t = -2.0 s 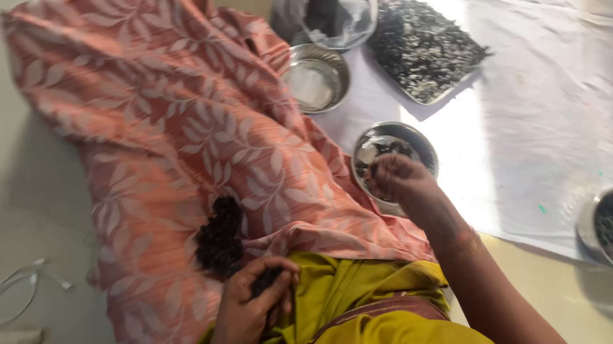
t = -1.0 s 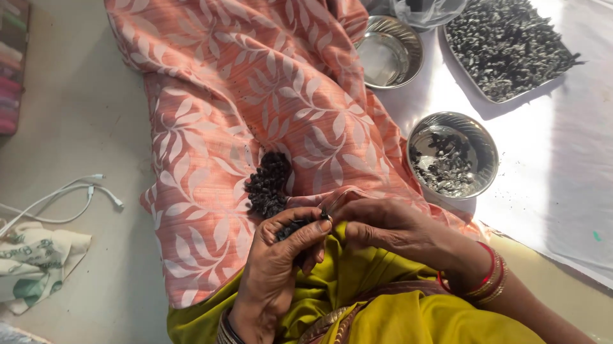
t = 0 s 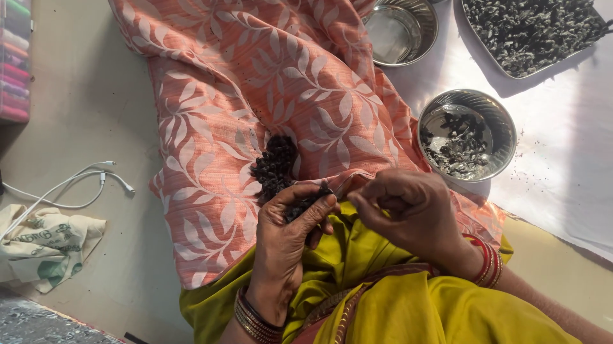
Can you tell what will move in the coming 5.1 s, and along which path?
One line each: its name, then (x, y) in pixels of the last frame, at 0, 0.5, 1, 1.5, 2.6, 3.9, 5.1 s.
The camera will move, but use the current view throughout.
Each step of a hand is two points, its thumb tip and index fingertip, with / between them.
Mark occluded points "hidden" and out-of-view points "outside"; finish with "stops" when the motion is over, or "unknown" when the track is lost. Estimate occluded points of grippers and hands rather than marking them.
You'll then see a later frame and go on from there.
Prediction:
string of dark cloves: (303, 204) (307, 206) (314, 215) (314, 215) (304, 214) (290, 210) (292, 212)
single dark clove: (327, 189) (331, 191) (341, 208) (339, 207) hidden hidden hidden
left hand: (330, 202)/(324, 188) (332, 202)/(326, 191) (344, 216)/(338, 205) (338, 212)/(337, 202) (329, 211)/(324, 202) (309, 195)/(315, 189) (319, 207)/(312, 195)
right hand: (357, 199)/(367, 205) (361, 189)/(362, 189) (362, 197)/(360, 200) (356, 203)/(356, 205) (418, 235)/(388, 240) (419, 148)/(369, 164) (526, 207)/(460, 226)

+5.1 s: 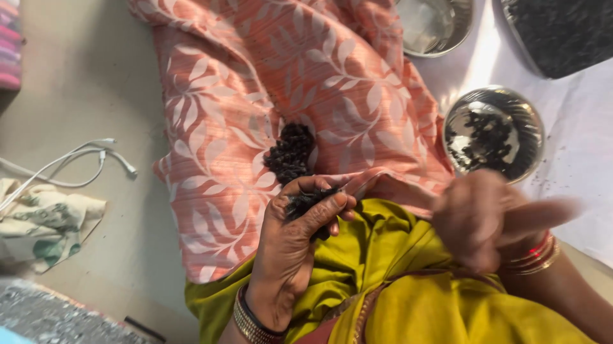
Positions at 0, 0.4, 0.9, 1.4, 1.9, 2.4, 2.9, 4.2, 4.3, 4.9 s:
string of dark cloves: (308, 204) (320, 208) (322, 209) (318, 205) (316, 201) (309, 204) (312, 207) (318, 201) (316, 201) (319, 220)
left hand: (338, 200)/(330, 187) (348, 211)/(351, 198) (354, 211)/(357, 201) (348, 203)/(345, 195) (335, 196)/(339, 185) (335, 203)/(333, 192) (342, 208)/(340, 195) (337, 199)/(335, 181) (342, 197)/(341, 188) (348, 228)/(349, 218)
right hand: (560, 214)/(488, 229) (452, 183)/(358, 138) (419, 225)/(365, 131) (408, 249)/(356, 158) (402, 226)/(350, 209) (532, 114)/(500, 118) (393, 212)/(354, 175) (435, 201)/(352, 187) (431, 185)/(360, 181) (583, 149)/(536, 147)

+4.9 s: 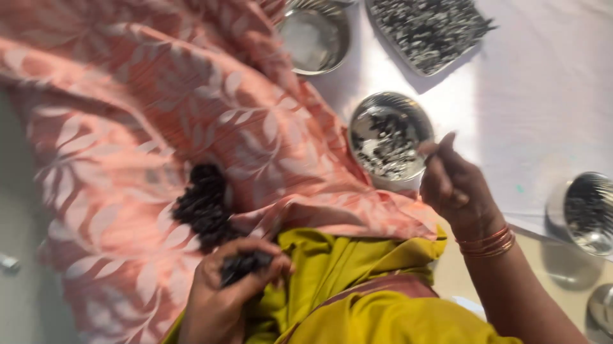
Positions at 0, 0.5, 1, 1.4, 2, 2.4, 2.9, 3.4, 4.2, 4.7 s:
string of dark cloves: (243, 267) (258, 270) (248, 257) (245, 258) (260, 260) (245, 252) (241, 244) (242, 242) (265, 248) (266, 248)
single dark clove: hidden (377, 135) (379, 126) (361, 140) (318, 190) (279, 237) (277, 225) (279, 230) (298, 243) (300, 242)
left hand: (275, 266)/(275, 254) (288, 272)/(287, 262) (280, 251)/(281, 247) (281, 252)/(278, 245) (295, 263)/(293, 249) (273, 249)/(269, 235) (271, 235)/(262, 223) (271, 234)/(262, 224) (294, 246)/(291, 238) (292, 244)/(296, 233)
right hand: (465, 138)/(430, 144) (383, 135)/(376, 130) (384, 128)/(379, 120) (376, 146)/(368, 135) (294, 251)/(264, 225) (310, 226)/(307, 237) (296, 244)/(307, 242) (295, 252)/(307, 249) (300, 223)/(302, 225) (305, 211)/(313, 212)

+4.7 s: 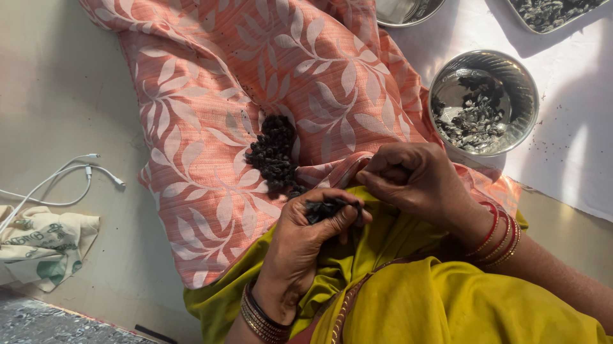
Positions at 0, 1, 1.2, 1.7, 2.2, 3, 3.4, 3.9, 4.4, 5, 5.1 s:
string of dark cloves: (324, 209) (309, 203) (310, 204) (305, 207) (300, 199) (301, 210) (311, 212) (302, 207) (309, 207) (294, 201) (290, 202)
left hand: (351, 210)/(355, 200) (336, 204)/(334, 193) (340, 202)/(331, 192) (338, 206)/(329, 194) (318, 191)/(316, 175) (331, 211)/(330, 201) (343, 213)/(335, 199) (335, 204)/(335, 192) (341, 203)/(337, 191) (316, 193)/(319, 182) (310, 194)/(313, 184)
right hand: (366, 179)/(373, 181) (435, 201)/(377, 115) (419, 274)/(336, 174) (400, 246)/(342, 147) (402, 253)/(336, 194) (570, 106)/(526, 81) (514, 96)/(501, 94) (412, 176)/(349, 175) (413, 162)/(340, 158) (382, 238)/(346, 178) (434, 195)/(405, 156)

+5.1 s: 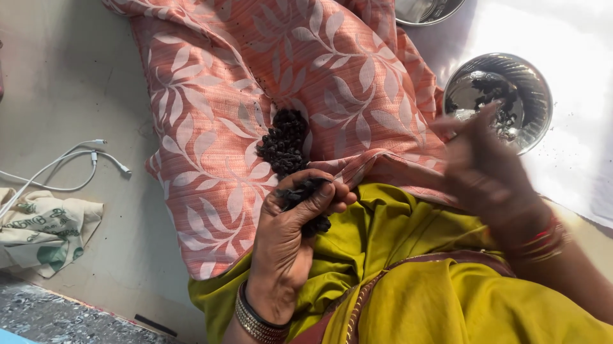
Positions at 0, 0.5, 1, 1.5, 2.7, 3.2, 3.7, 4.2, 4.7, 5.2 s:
string of dark cloves: (303, 195) (317, 200) (309, 198) (317, 205) (302, 200) (314, 214) (307, 207) (331, 202) (345, 269) (330, 245)
single dark clove: hidden hidden hidden hidden hidden hidden (438, 111) (409, 171) (389, 263) (362, 243)
left hand: (323, 187)/(326, 178) (348, 200)/(338, 184) (344, 192)/(340, 182) (353, 204)/(351, 191) (330, 191)/(334, 183) (348, 217)/(345, 204) (339, 210)/(336, 196) (372, 198)/(371, 189) (387, 288)/(395, 266) (364, 251)/(363, 239)
right hand: (451, 193)/(421, 153) (501, 108)/(487, 87) (406, 169)/(364, 166) (431, 176)/(365, 128) outside (500, 126)/(494, 122) (436, 110)/(442, 104) (423, 169)/(412, 149) (397, 273)/(376, 231) (392, 243)/(382, 221)

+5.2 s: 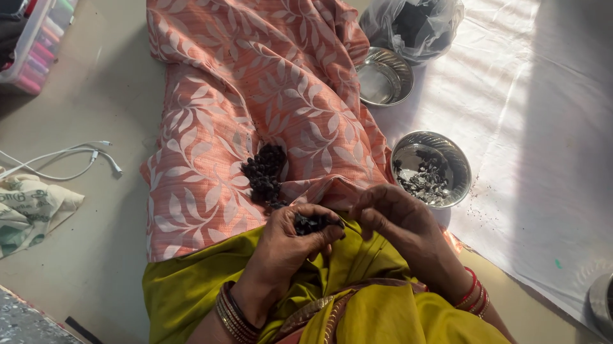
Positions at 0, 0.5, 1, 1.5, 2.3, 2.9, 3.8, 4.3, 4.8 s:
string of dark cloves: (313, 224) (300, 213) (313, 213) (316, 214) (310, 213) (307, 210) (298, 205) stops
single dark clove: (339, 224) (334, 205) (342, 218) (348, 218) (339, 209) (340, 204) hidden hidden hidden
left hand: (340, 229)/(340, 223) (330, 215)/(329, 207) (337, 216)/(332, 206) (344, 218)/(341, 209) (336, 215)/(337, 205) (330, 211)/(333, 205) (317, 202)/(321, 197) (328, 206)/(323, 197) (323, 200)/(322, 194)
right hand: (362, 223)/(355, 210) (353, 209)/(346, 216) (351, 203)/(350, 204) (349, 203)/(353, 206) (362, 206)/(370, 214) (445, 186)/(369, 150) (482, 172)/(474, 171) (381, 210)/(359, 202) (471, 184)/(404, 182)

